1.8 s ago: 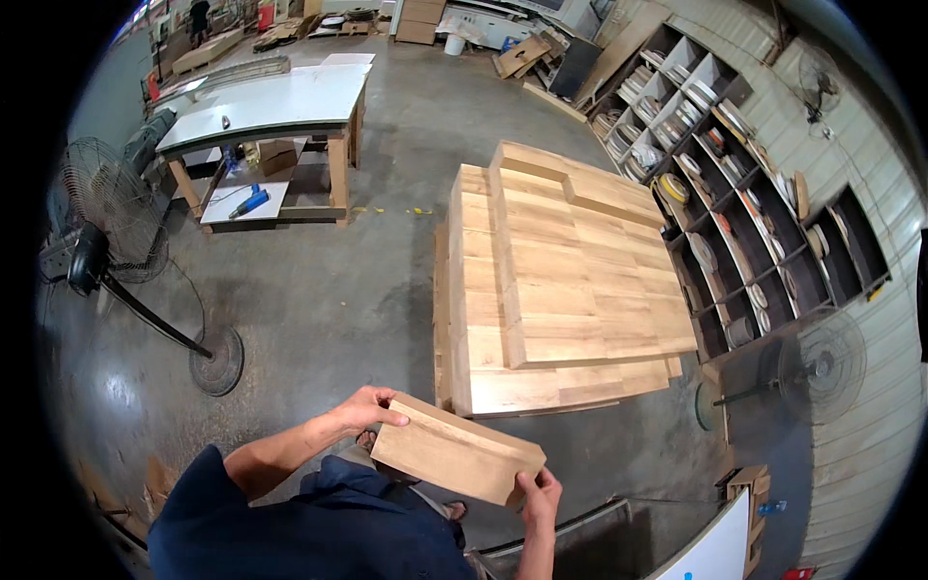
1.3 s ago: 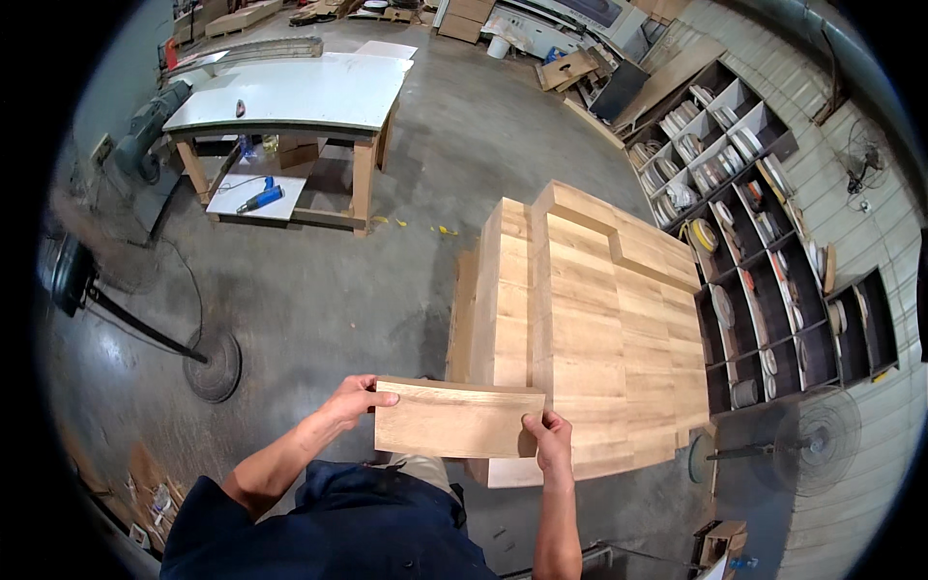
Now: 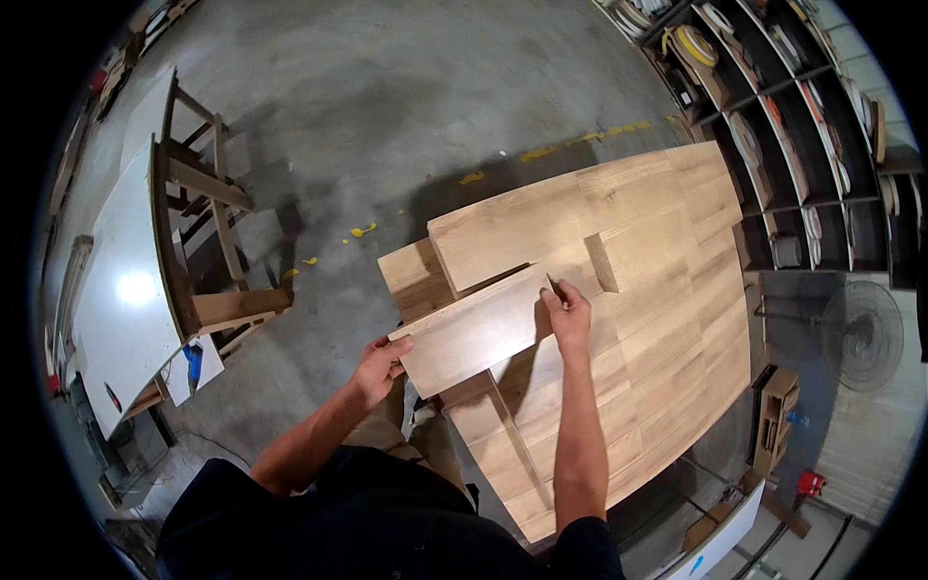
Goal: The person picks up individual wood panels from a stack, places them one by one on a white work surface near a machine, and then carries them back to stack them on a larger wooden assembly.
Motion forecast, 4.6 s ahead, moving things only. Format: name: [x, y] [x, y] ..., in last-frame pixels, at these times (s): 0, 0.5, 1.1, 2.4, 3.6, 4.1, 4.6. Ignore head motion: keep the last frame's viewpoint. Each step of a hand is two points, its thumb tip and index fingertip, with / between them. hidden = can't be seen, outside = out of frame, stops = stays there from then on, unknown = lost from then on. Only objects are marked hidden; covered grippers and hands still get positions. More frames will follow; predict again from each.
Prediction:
light wood panel bundle: [476, 328] [515, 300] [529, 302] [527, 305] hidden hidden hidden
left hand: [410, 341]/[412, 335] [457, 306]/[452, 303] [465, 306]/[466, 304] [484, 214]/[471, 213] [493, 533]/[495, 524] [518, 547]/[515, 542] [614, 573]/[614, 566]
right hand: [545, 294]/[553, 288] [559, 311]/[553, 313] [570, 309]/[566, 302] [549, 322]/[565, 319] outside outside outside

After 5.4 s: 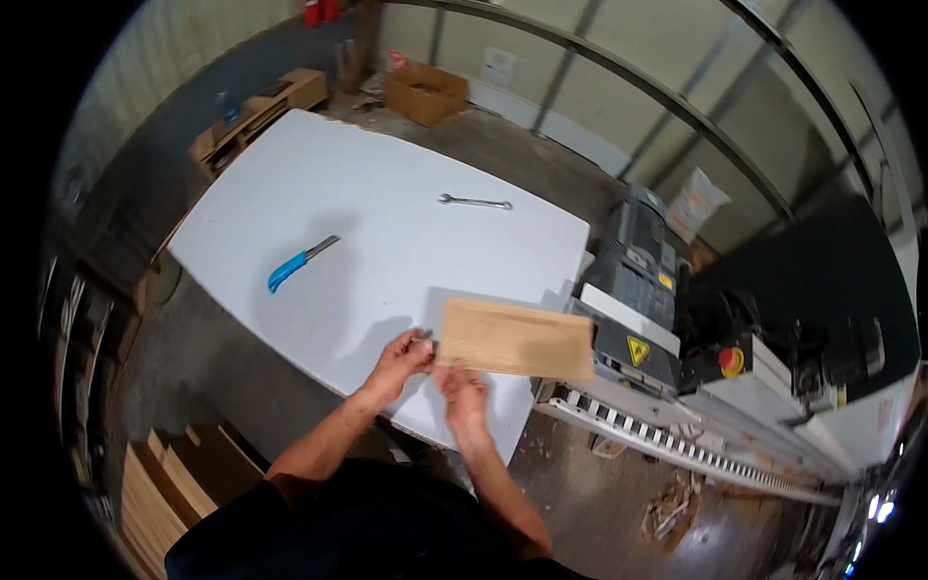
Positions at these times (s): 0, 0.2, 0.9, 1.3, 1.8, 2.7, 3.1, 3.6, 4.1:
light wood panel: [516, 339] [461, 346] [433, 349] [424, 343] [428, 344] [429, 343] [420, 343] stops
left hand: [426, 344]/[426, 335] [404, 325]/[407, 319] [405, 339]/[400, 300] [424, 352]/[421, 311] [386, 329]/[381, 290] [386, 319]/[382, 282] [443, 375]/[444, 331] [374, 316]/[361, 279] [396, 337]/[390, 294]
right hand: [459, 362]/[450, 362] [400, 376]/[392, 380] [472, 362]/[505, 350] [428, 349]/[457, 325] [477, 355]/[512, 342] [471, 371]/[492, 352] stops

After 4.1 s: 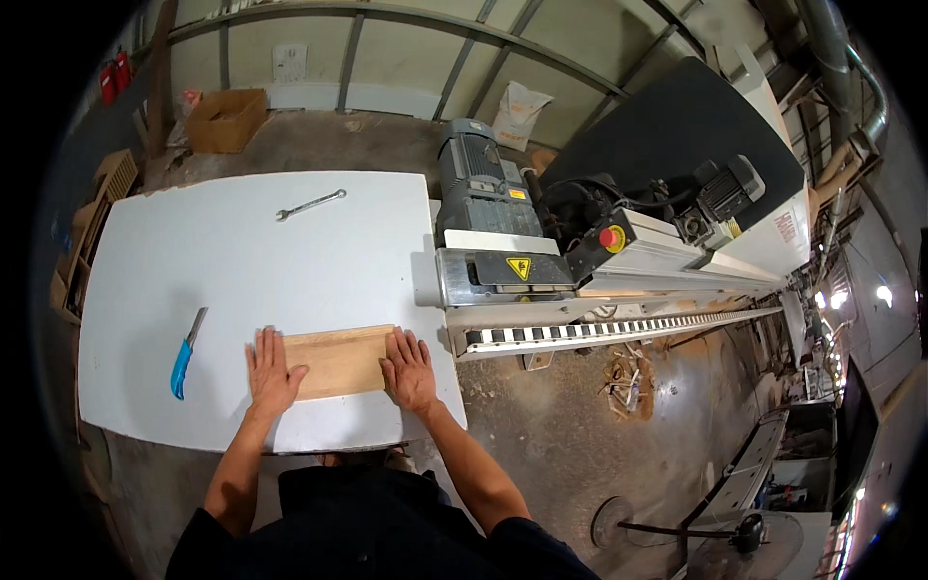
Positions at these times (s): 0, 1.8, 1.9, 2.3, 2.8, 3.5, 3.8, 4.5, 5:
light wood panel: hidden [458, 290] [444, 295] [349, 348] [317, 363] [316, 364] [318, 363] [305, 363] [285, 371]
left hand: [303, 370]/[276, 334] [360, 329]/[361, 324] [361, 327]/[362, 324] [278, 351]/[281, 341] [261, 405]/[252, 362] [255, 393]/[252, 361] [253, 394]/[250, 363] [262, 398]/[252, 365] [337, 371]/[310, 332]
right hand: [387, 362]/[393, 335] [396, 309]/[396, 315] [387, 316]/[387, 323] [405, 342]/[407, 346] [374, 391]/[383, 359] [379, 389]/[385, 363] [380, 388]/[384, 363] [383, 390]/[386, 363] [388, 393]/[384, 364]

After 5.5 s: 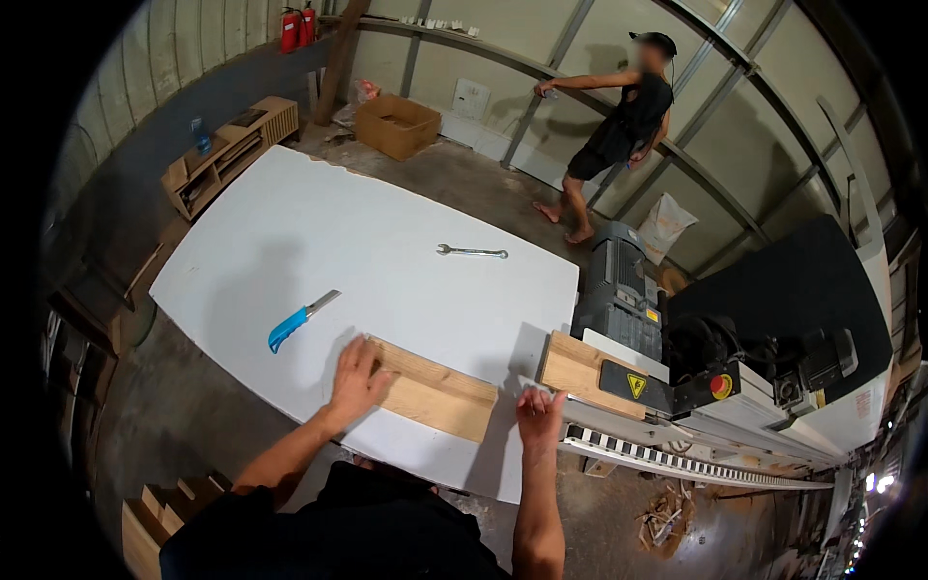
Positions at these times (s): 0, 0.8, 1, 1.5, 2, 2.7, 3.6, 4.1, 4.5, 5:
light wood panel: [589, 374] [462, 384] [437, 387] stops
light wood panel: hidden hidden hidden hidden hidden hidden [640, 412] [640, 412] [593, 375] [516, 393]
left hand: [390, 379]/[372, 346] [408, 380]/[412, 375] [379, 376]/[381, 362] [363, 399]/[367, 358] [360, 396]/[364, 359] [470, 396]/[466, 365] [336, 335]/[319, 307] [408, 384]/[400, 348] [406, 384]/[401, 350] [456, 383]/[458, 377]
right hand: [558, 395]/[539, 397] [522, 414]/[519, 407] [515, 428]/[519, 420] [483, 437]/[497, 416] [481, 440]/[490, 425] [472, 439]/[500, 415] [472, 447]/[486, 419] [405, 440]/[431, 404] [559, 390]/[545, 389] [469, 417]/[463, 417]

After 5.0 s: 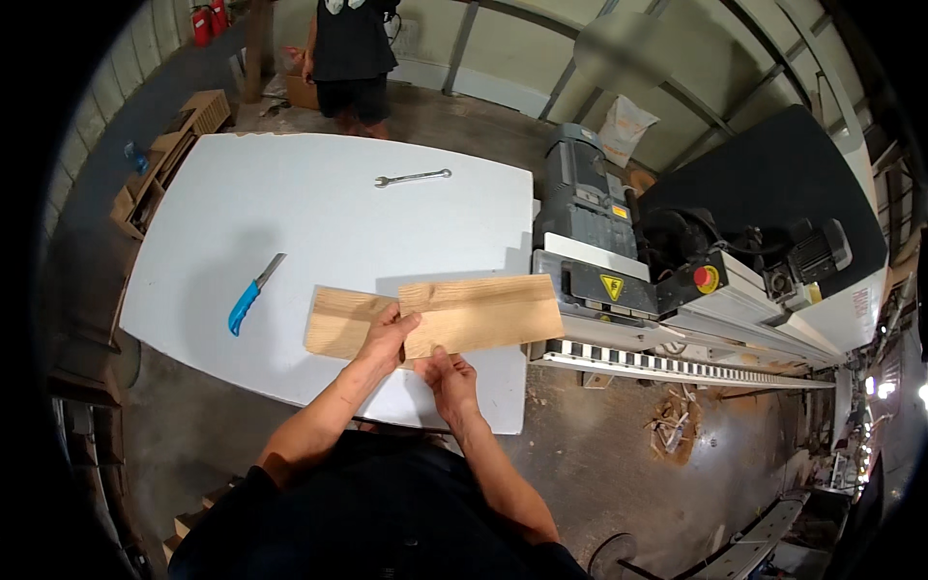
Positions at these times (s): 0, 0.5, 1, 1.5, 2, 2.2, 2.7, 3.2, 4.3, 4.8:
light wood panel: [480, 313] [398, 333] [395, 333] [397, 330] [393, 330] [387, 328] [386, 329] [395, 332] hidden hidden
light wood panel: hidden hidden hidden hidden hidden hidden [547, 302] [547, 302] [290, 346] [279, 350]
left hand: [418, 316]/[421, 309] [348, 325]/[330, 298] [365, 335]/[335, 300] [341, 332]/[317, 304] [337, 320]/[318, 300] [417, 352]/[407, 315] [323, 317]/[298, 293] [356, 333]/[333, 298] [359, 327]/[362, 316] [372, 328]/[328, 298]
right hand: [440, 349]/[435, 350] [371, 353]/[391, 314] [472, 328]/[493, 321] [478, 332]/[477, 335] [466, 337]/[469, 337] [458, 336]/[474, 325] [457, 333]/[465, 326] [501, 310]/[486, 321] [402, 370]/[396, 363] [411, 360]/[433, 321]

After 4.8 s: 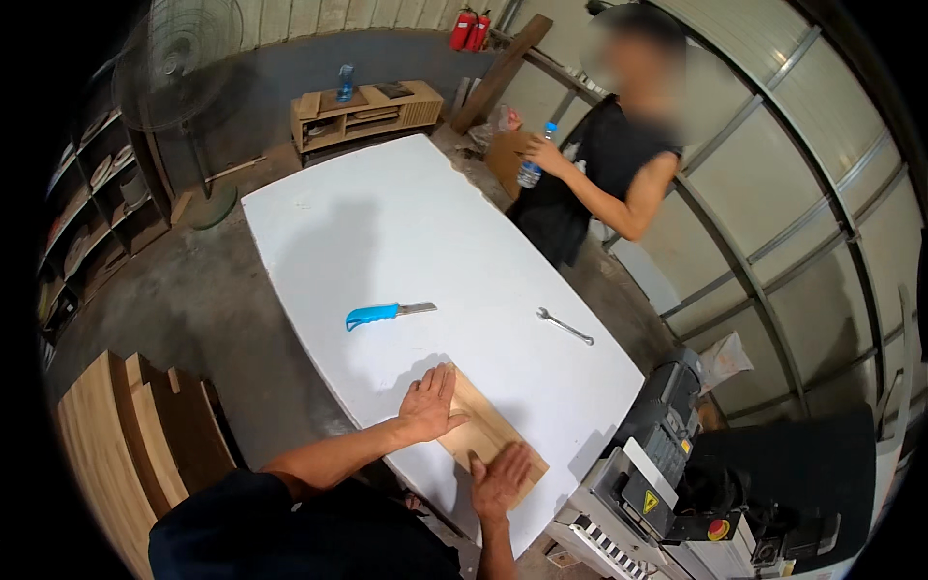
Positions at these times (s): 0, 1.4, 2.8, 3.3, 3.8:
light wood panel: [486, 434] [464, 448] outside outside outside
left hand: [472, 418]/[455, 369] [452, 449]/[450, 395] outside outside outside
right hand: [482, 462]/[519, 447] [526, 485]/[540, 470] [374, 518]/[362, 499] [259, 549]/[241, 529] [230, 544]/[222, 529]

